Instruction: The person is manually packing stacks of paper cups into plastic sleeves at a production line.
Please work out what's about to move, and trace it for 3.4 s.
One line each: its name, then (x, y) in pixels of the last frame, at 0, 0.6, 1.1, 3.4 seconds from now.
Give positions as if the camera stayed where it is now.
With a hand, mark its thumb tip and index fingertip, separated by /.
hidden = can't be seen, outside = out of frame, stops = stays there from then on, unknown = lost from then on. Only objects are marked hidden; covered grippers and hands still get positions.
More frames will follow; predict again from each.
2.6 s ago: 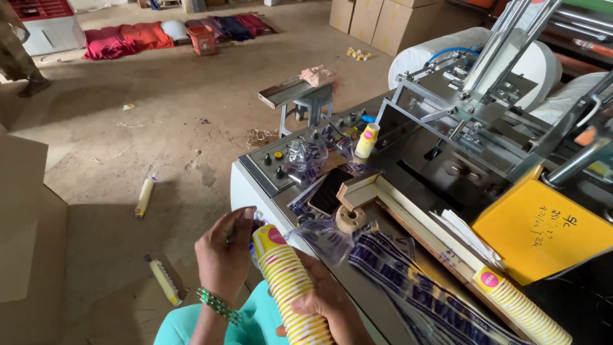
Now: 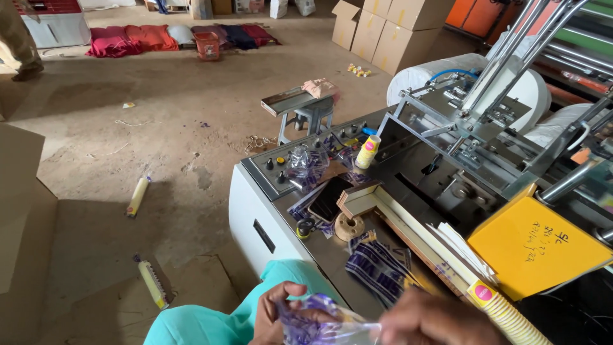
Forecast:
long stack of paper cups in plastic sleeve: (324, 321) (408, 278) (341, 332) outside
left hand: (315, 309)/(310, 295) (277, 321)/(280, 304) (322, 332)/(321, 331) (209, 267)/(203, 253)
right hand: outside/(389, 335) (319, 338)/(326, 331) outside (392, 267)/(395, 262)

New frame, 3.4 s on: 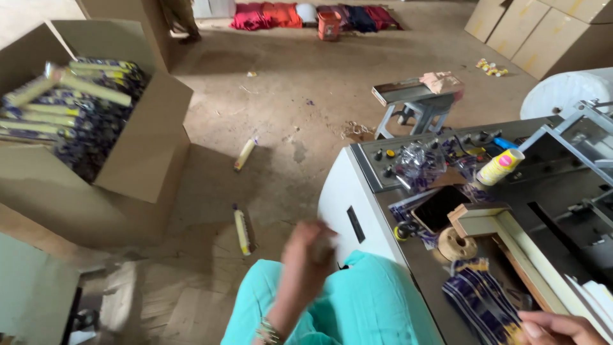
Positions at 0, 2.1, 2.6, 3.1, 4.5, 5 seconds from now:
short stack of yellow paper cups: outside outside outside (554, 247) stops
right hand: (527, 321)/(531, 315) (476, 323)/(504, 306) outside outside/(592, 344) (515, 326)/(529, 313) (518, 328)/(530, 316)

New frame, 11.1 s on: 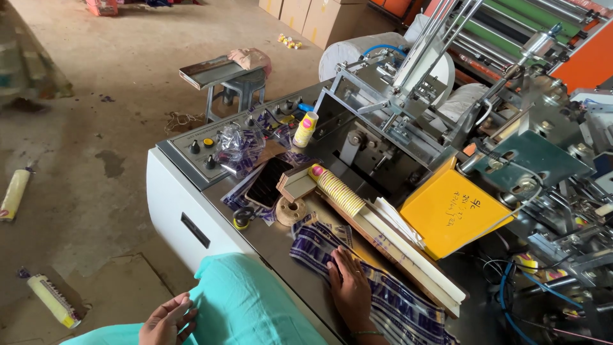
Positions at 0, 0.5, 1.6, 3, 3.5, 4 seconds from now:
clear plastic sleeve with purple print: (374, 287) (374, 287) (374, 287) (364, 280) (367, 280) (374, 286)
right hand: (331, 264)/(337, 251) (331, 264)/(337, 250) (331, 264)/(336, 251) (302, 275)/(308, 258) (317, 267)/(315, 256) (330, 258)/(327, 256)

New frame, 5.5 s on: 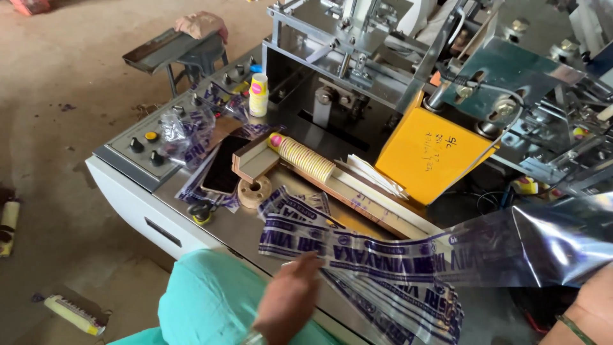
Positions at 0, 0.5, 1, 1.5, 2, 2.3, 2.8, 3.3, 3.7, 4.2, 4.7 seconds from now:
clear plastic sleeve with purple print: hidden hidden hidden (340, 320) (290, 320) (273, 330) (271, 337) stops
left hand: (317, 282)/(322, 265) (385, 300)/(379, 256) (378, 295)/(385, 255) (246, 312)/(262, 306) (177, 336)/(196, 329) (178, 332)/outside (174, 336)/outside outside/(177, 335) (182, 342)/outside outside outside/(175, 335)

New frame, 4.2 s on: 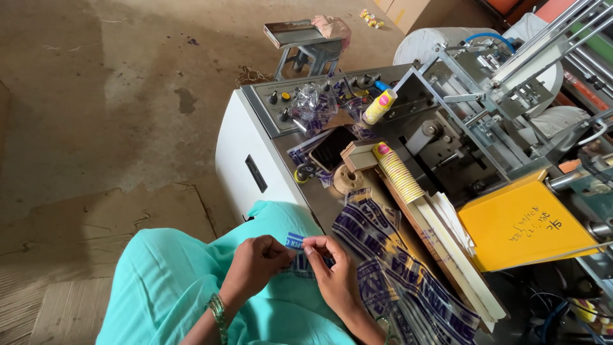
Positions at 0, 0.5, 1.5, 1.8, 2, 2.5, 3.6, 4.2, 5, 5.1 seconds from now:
left hand: (292, 253)/(284, 257) (286, 252)/(285, 245) (297, 254)/(285, 255) (299, 263)/(292, 259) (300, 259)/(289, 259) (294, 246)/(288, 245) (291, 239)/(298, 232) (299, 243)/(301, 237) (283, 229)/(280, 235) (281, 227)/(277, 233)
right hand: (308, 248)/(306, 244) (308, 249)/(306, 245) (303, 254)/(303, 245) (301, 256)/(303, 251) (303, 253)/(306, 250) (310, 250)/(316, 250) (309, 259)/(318, 272) (306, 250)/(314, 265) (297, 263)/(313, 281) (296, 265)/(313, 284)

